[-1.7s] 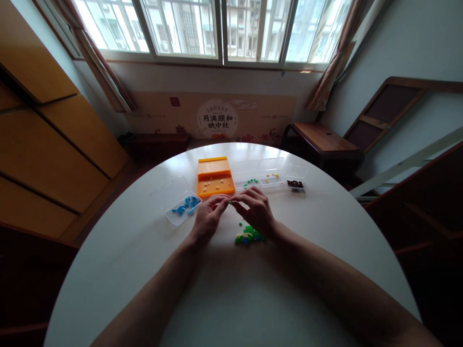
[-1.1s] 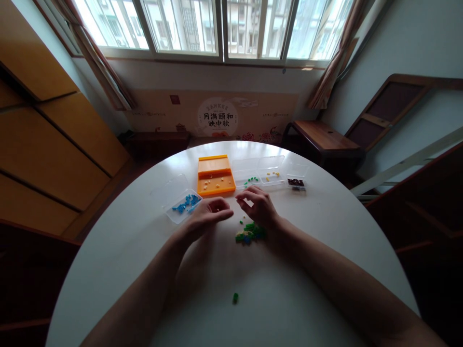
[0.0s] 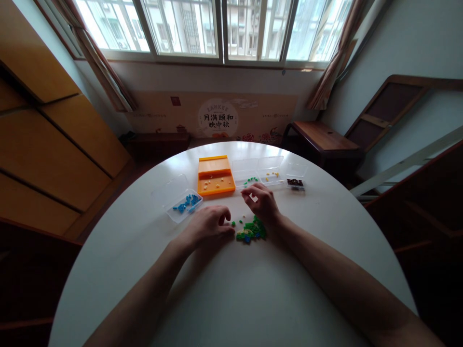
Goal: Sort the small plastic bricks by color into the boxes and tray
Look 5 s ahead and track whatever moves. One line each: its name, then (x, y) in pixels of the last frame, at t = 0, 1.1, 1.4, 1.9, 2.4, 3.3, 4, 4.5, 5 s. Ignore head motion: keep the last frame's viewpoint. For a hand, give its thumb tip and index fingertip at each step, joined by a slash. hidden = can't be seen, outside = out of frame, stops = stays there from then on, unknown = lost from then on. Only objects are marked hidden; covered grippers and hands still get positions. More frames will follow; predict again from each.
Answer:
green rectangular brick: (233, 224) (230, 203) (238, 195) (257, 177) hidden hidden hidden hidden hidden
long thin green brick: hidden hidden hidden hidden hidden (236, 210) (239, 204) (252, 177) hidden
left hand: (233, 229)/(229, 225) (231, 204)/(231, 205) (231, 205)/(230, 208) (235, 217)/(239, 214) (238, 230)/(251, 227) (232, 210)/(233, 212) (233, 209)/(234, 212) (234, 214)/(235, 215) (238, 220)/(240, 222)
right hand: (245, 194)/(242, 197) (232, 206)/(228, 206) (238, 195)/(236, 195) (259, 178)/(256, 174) (256, 185)/(252, 184) (242, 210)/(239, 211) (244, 204)/(241, 206) (256, 177)/(253, 178) (258, 186)/(255, 186)

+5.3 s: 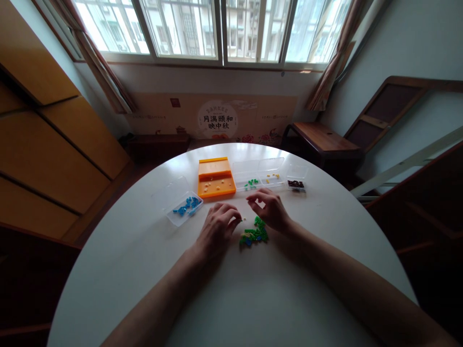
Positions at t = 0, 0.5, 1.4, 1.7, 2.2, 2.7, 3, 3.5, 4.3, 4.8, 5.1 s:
tiny green brick: (240, 220) (237, 214) (252, 188) (252, 179) hidden hidden hidden hidden hidden hidden hidden
tiny tan brick: (245, 220) (245, 220) (245, 220) (245, 220) (244, 220) (239, 219) (234, 211) (233, 214) (225, 181) hidden hidden
left hand: (240, 220)/(241, 222) (235, 214)/(235, 216) (238, 219)/(239, 220) (239, 222)/(241, 220) (242, 224)/(245, 225) (238, 222)/(238, 226) (232, 212)/(233, 212) (234, 213)/(230, 215) (232, 213)/(230, 217) (235, 226)/(240, 225) (242, 245)/(243, 237)
right hand: (250, 201)/(246, 202) (240, 214)/(239, 216) (254, 190)/(253, 191) (254, 179)/(253, 180) (255, 191)/(252, 191) (245, 204)/(243, 206) (238, 211)/(235, 213) (237, 214)/(235, 214) (229, 182)/(226, 184) (241, 189)/(238, 191) (252, 198)/(250, 202)

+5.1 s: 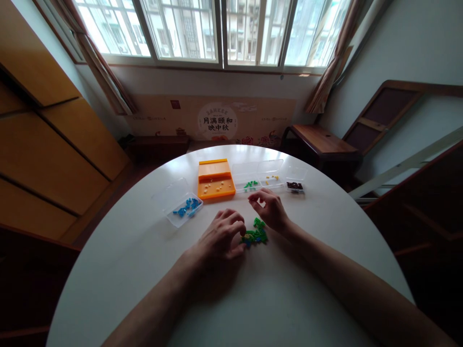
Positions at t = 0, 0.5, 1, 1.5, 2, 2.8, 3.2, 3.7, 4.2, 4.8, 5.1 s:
small tan brick: hidden hidden hidden hidden (242, 229) (239, 221) (240, 220) (241, 219) (235, 192) hidden hidden
left hand: (242, 246)/(243, 238) (237, 238)/(244, 235) (241, 240)/(246, 235) (243, 236)/(246, 236) (239, 230)/(243, 231) (240, 221)/(240, 222) (240, 219)/(237, 222) (240, 219)/(235, 221) (234, 217)/(231, 220) (229, 218)/(231, 219) (231, 219)/(234, 220)
right hand: (252, 200)/(250, 203) (253, 204)/(251, 207) (253, 205)/(251, 208) (253, 206)/(250, 209) (251, 209)/(249, 212) (241, 221)/(242, 223) (243, 221)/(242, 221) (243, 221)/(244, 221) (239, 193)/(237, 193) (243, 199)/(239, 200) (252, 230)/(248, 230)

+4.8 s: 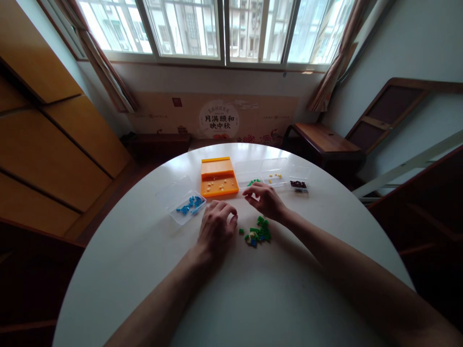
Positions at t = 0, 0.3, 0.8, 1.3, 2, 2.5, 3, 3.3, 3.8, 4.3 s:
small tan brick: hidden (254, 229) (251, 232) (249, 216) (233, 194) (225, 176) hidden hidden hidden hidden
square green brick: (241, 231) (241, 231) (241, 231) (241, 231) (241, 231) (241, 231) (241, 231) (243, 224) (247, 213) (259, 173)
left hand: (234, 216)/(236, 217) (236, 217)/(239, 217) (235, 217)/(239, 218) (248, 221)/(247, 219) (231, 194)/(231, 196) (223, 176)/(222, 174) (231, 194)/(230, 195) (236, 199)/(235, 200) (235, 202)/(236, 201) (238, 211)/(240, 211)
right hand: (248, 197)/(244, 198) (258, 228)/(254, 228) (255, 236)/(251, 238) (252, 216)/(251, 220) (258, 210)/(254, 212) (257, 215)/(253, 215) (253, 227)/(244, 229) (250, 232)/(243, 235) (252, 215)/(248, 217) (262, 176)/(259, 171)

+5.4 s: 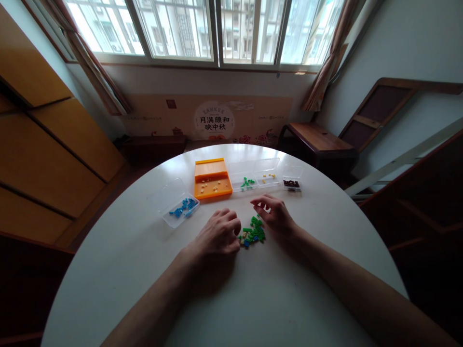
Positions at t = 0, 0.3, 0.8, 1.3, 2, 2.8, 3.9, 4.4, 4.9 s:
small green brick: (240, 237) (240, 235) (243, 228) (243, 170) hidden hidden hidden hidden hidden
small green brick: hidden hidden hidden hidden (248, 230) (241, 217) (244, 183) hidden hidden
left hand: (235, 239)/(235, 237) (237, 235)/(237, 237) (243, 225)/(235, 226) (243, 229)/(235, 227) (242, 234)/(249, 233) (238, 219)/(238, 222) (234, 224)/(239, 224) (240, 238)/(248, 238) (244, 235)/(246, 238)
right hand: (256, 207)/(250, 205) (255, 210)/(249, 208) (242, 222)/(242, 225) (243, 171)/(242, 167) (252, 205)/(247, 202) (243, 218)/(241, 221) (250, 186)/(246, 183) (257, 204)/(250, 201) (255, 209)/(249, 207)

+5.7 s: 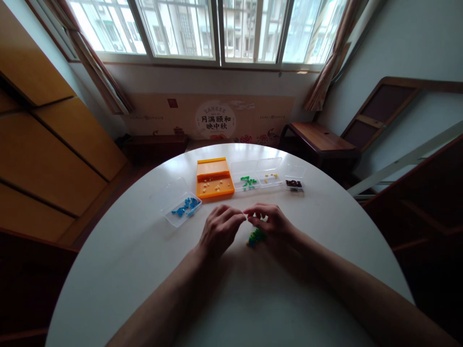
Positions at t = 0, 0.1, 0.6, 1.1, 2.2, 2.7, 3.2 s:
left hand: (243, 220)/(246, 221) (243, 220)/(246, 221) (242, 221)/(245, 221) (242, 221)/(243, 222) (230, 213)/(228, 218) (234, 212)/(232, 217) (237, 214)/(235, 218)
right hand: (249, 219)/(242, 215) (248, 220)/(242, 217) (248, 221)/(244, 219) (246, 222)/(247, 222) (226, 241)/(228, 240) unknown

